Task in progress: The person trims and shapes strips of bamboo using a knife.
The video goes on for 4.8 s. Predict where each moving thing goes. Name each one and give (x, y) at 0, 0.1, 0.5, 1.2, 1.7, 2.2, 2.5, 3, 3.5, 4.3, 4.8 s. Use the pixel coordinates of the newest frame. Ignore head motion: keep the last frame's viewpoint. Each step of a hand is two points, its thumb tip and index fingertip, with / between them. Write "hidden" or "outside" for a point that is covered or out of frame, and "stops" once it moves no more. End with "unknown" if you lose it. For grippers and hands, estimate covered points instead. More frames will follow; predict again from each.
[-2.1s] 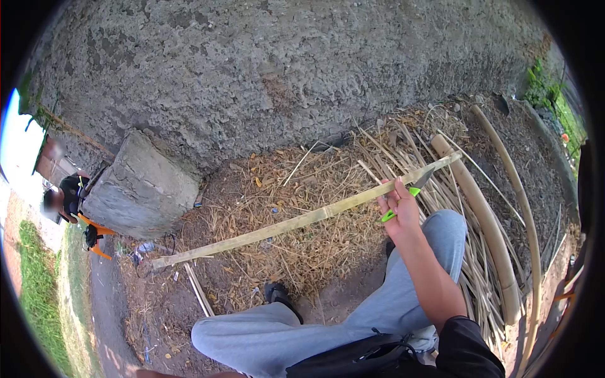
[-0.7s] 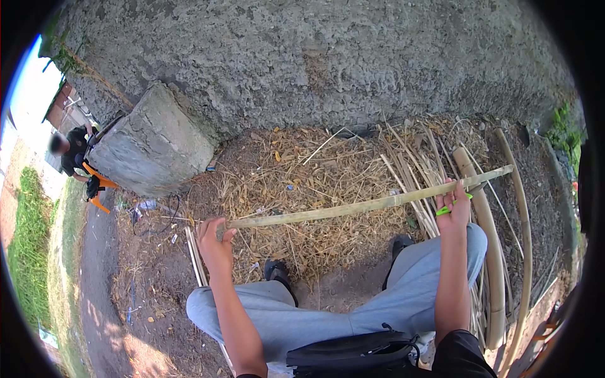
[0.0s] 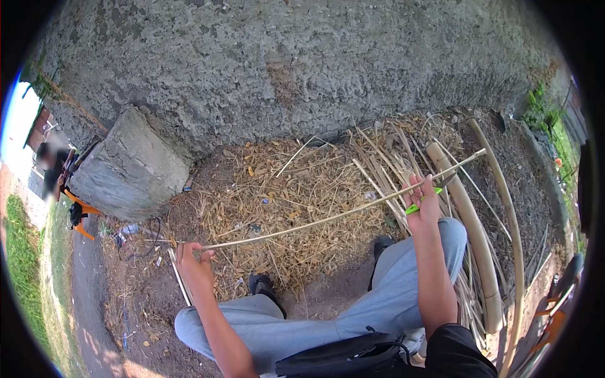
long flat bamboo strip: (345, 215) (349, 212) (333, 220) (314, 199) (294, 206) (287, 209) (286, 210) (284, 207) (288, 211) (304, 209) (298, 224)
green-handled knife: (433, 192) (432, 192) (422, 191) (326, 235) (290, 275) (298, 272) (296, 279) (298, 278) (306, 253) (298, 272) (316, 227)
left hand: (209, 255)/(197, 250) (208, 255)/(197, 250) (299, 266)/(276, 237) (273, 298)/(271, 302) (267, 305)/(274, 311) (271, 303)/(283, 314) (268, 303)/(280, 317) (269, 309)/(279, 325) (270, 308)/(280, 324) (272, 313)/(281, 329) (269, 326)/(276, 339)
right hand: (430, 176)/(417, 178) (428, 179)/(415, 177) (422, 179)/(407, 174) (326, 247)/(329, 228) (298, 283)/(298, 266) (304, 280)/(304, 266) (302, 284)/(303, 273) (301, 283)/(305, 271) (308, 260)/(313, 251) (304, 274)/(308, 262) (321, 231)/(327, 224)

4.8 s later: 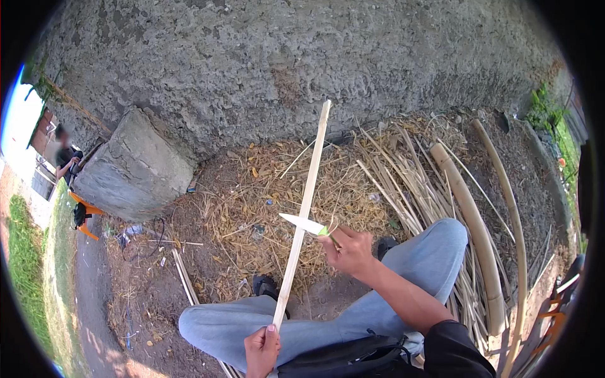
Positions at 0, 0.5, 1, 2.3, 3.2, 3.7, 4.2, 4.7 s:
long flat bamboo strip: (302, 227) (308, 258) (304, 269) (304, 251) (298, 269) (294, 274) (288, 261) (282, 247)
green-handled knife: (320, 230) (348, 196) (355, 184) (328, 222) (336, 203) (333, 216) (328, 228) (322, 241)
left hand: (272, 327)/(278, 341) (266, 353)/(271, 367) (257, 361)/outside (274, 343)/(277, 352) (256, 362)/(256, 375) (255, 367)/outside unknown
right hand: (324, 234)/(330, 227) (348, 201)/(354, 198) (359, 189)/(365, 190) (329, 228)/(334, 228) (338, 212)/(344, 211) (336, 219)/(342, 217) unknown

